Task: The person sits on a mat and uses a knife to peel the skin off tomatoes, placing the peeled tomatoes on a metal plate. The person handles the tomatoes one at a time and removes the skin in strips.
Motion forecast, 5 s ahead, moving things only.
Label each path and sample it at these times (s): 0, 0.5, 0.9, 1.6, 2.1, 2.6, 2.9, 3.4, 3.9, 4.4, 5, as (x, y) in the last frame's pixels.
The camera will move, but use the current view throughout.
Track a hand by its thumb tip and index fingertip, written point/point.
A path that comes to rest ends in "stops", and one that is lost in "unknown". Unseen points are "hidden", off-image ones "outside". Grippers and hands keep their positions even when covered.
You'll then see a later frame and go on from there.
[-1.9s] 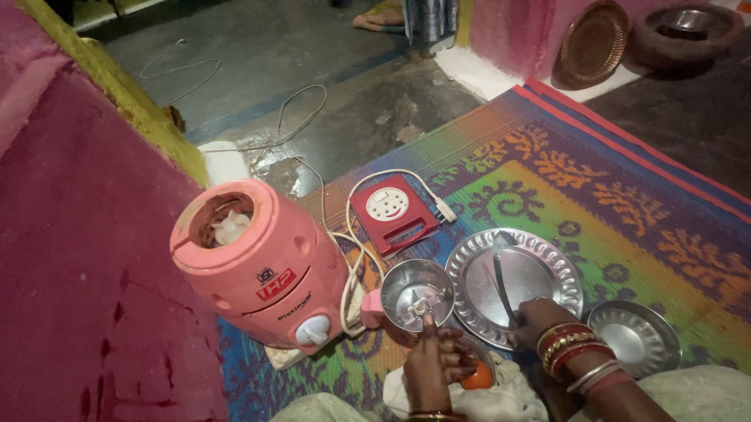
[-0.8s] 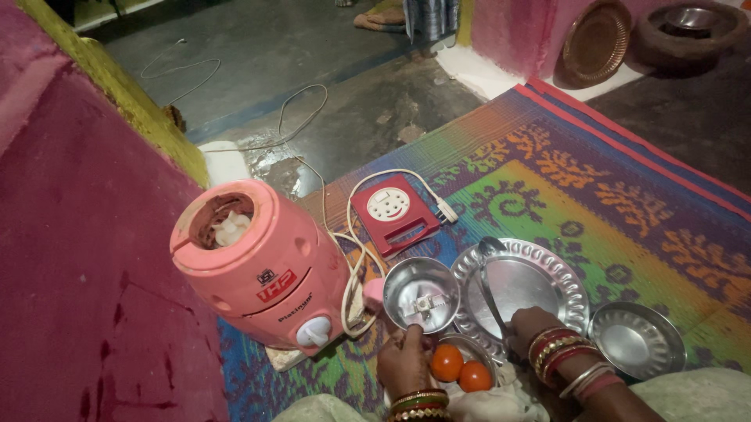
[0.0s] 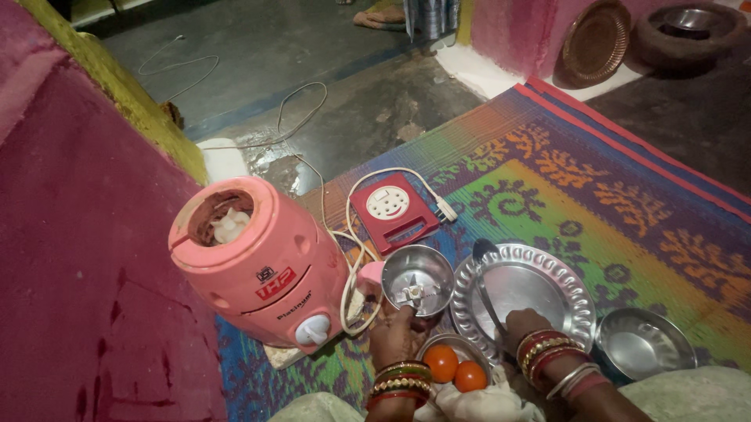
round steel plate with embossed rim: (522, 304) (522, 301) (522, 301) (522, 301) (523, 305) (519, 310) (512, 316) stops
small smooth steel bowl: (454, 366) (454, 366) (448, 364) (419, 358) stops
red-orange tomato: (469, 376) (469, 376) (462, 373) (435, 371) (435, 371) (435, 371) (435, 371) (435, 371) (435, 371) hidden hidden
red-orange tomato: (439, 363) (439, 363) (434, 361) (415, 365) stops
left hand: (407, 307)/(410, 307) (411, 334)/(413, 334) (416, 367)/(413, 343) outside/(515, 397) (510, 400)/(495, 364) (502, 384)/(499, 355) (506, 400)/(498, 370) (431, 351)/(433, 346) (412, 358)/(412, 350) (436, 377)/(444, 362) (428, 389)/(436, 363)
right hand: (500, 335)/(512, 335) (508, 333)/(524, 336) (504, 330)/(518, 335) (505, 335)/(521, 340) (505, 338)/(520, 341) (500, 340)/(506, 338) (504, 335)/(515, 337) (507, 320)/(515, 320) (506, 330)/(508, 323) (506, 328)/(505, 325) (502, 323)/(508, 321)

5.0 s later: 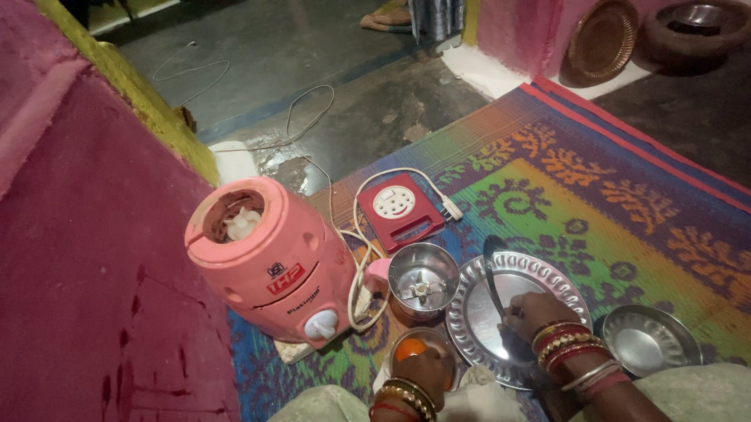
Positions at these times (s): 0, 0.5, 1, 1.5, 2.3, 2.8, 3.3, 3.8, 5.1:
dark curved knife blade: (493, 287) (493, 287) (495, 291) (496, 296) (506, 296) (507, 276) stops
red-orange tomato: hidden (440, 357) (514, 383) (502, 367) (504, 351) (512, 330) (509, 300) (512, 282) (509, 288)
left hand: (434, 385)/(442, 360) (437, 358)/(437, 342) (530, 395)/(518, 374) (511, 372)/(496, 360) (515, 348)/(493, 348) (519, 336)/(501, 315) (511, 307)/(493, 289) (515, 299)/(499, 272) (514, 316)/(495, 279)
right hand: (507, 321)/(514, 318) (512, 314)/(519, 314) (514, 334)/(531, 335) (515, 344)/(527, 343) (535, 364)/(542, 360) (548, 329)/(542, 320) (521, 302)/(510, 290) (517, 293)/(504, 270) (516, 296)/(505, 278)

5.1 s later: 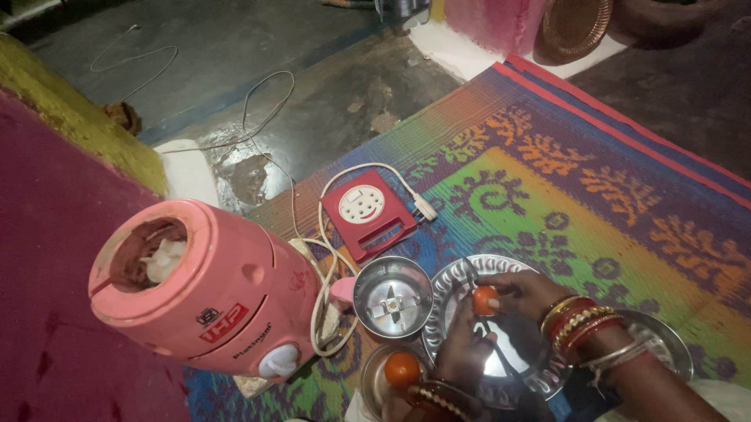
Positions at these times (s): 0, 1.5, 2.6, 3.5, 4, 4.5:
red-orange tomato: (485, 300) (476, 289) (471, 276) (481, 298) (488, 303) (482, 290)
left hand: (491, 337)/(469, 292) (496, 326)/(464, 282) (501, 334)/(457, 280) (497, 348)/(468, 296) (507, 355)/(491, 294) (503, 365)/(471, 290)
right hand: (493, 308)/(480, 286) (484, 288)/(474, 272) (478, 282)/(469, 258) (488, 299)/(476, 283) (495, 307)/(485, 289) (487, 294)/(480, 274)

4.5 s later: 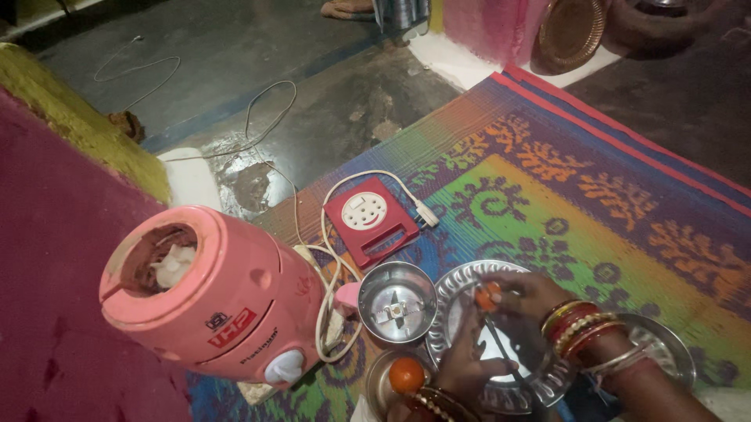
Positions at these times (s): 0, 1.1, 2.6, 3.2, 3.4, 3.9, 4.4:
red-orange tomato: (487, 297) (487, 301) (481, 281) (489, 314) (486, 312) (502, 299) (493, 291)
left hand: (510, 371)/(476, 297) (498, 359)/(476, 301) (498, 343)/(461, 287) (491, 336)/(476, 302) (486, 337)/(472, 297) (493, 337)/(490, 308) (504, 350)/(481, 296)
right hand: (492, 300)/(484, 282) (493, 299)/(483, 283) (485, 285)/(478, 266) (491, 309)/(483, 298) (493, 321)/(486, 297) (498, 313)/(493, 299) (498, 298)/(492, 280)

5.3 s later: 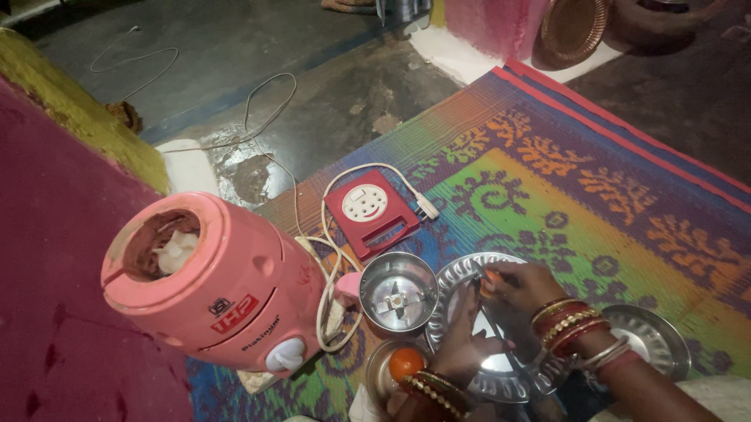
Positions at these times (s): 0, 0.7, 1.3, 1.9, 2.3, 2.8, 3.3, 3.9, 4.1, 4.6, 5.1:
left hand: (508, 348)/(472, 282) (507, 349)/(488, 289) (501, 334)/(472, 282) (499, 343)/(468, 284) (503, 341)/(476, 284) (501, 347)/(482, 288) (503, 351)/(492, 294) (497, 338)/(470, 288) (503, 349)/(480, 295) (500, 347)/(488, 289) (497, 348)/(485, 290)
right hand: (486, 281)/(482, 267) (492, 293)/(490, 290) (492, 290)/(483, 269) (489, 297)/(483, 274) (488, 289)/(482, 265) (486, 291)/(476, 270) (492, 299)/(482, 278) (490, 295)/(484, 275) (489, 297)/(480, 284) (486, 296)/(479, 285) (488, 299)/(478, 293)

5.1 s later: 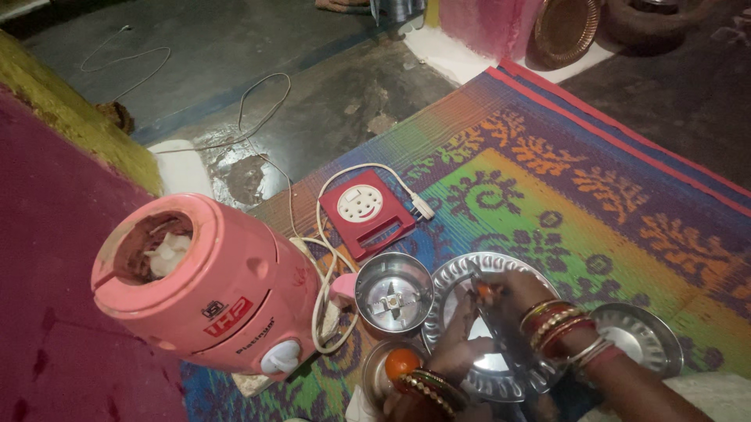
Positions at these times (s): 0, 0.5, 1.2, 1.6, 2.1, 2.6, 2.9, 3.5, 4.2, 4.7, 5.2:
left hand: (494, 348)/(481, 289) (495, 340)/(472, 283) (495, 339)/(463, 286) (497, 342)/(466, 289) (498, 341)/(475, 286) (493, 339)/(465, 287) (495, 347)/(469, 292) (499, 345)/(472, 290) (497, 352)/(473, 291) (503, 357)/(487, 295) (496, 342)/(465, 292)
right hand: (485, 299)/(474, 292) (494, 303)/(481, 286) (485, 295)/(480, 283) (491, 298)/(487, 288) (495, 297)/(479, 279) (485, 294)/(477, 278) (486, 293)/(479, 274) (492, 297)/(480, 289) (485, 296)/(479, 291) (492, 296)/(482, 291) (491, 297)/(479, 283)

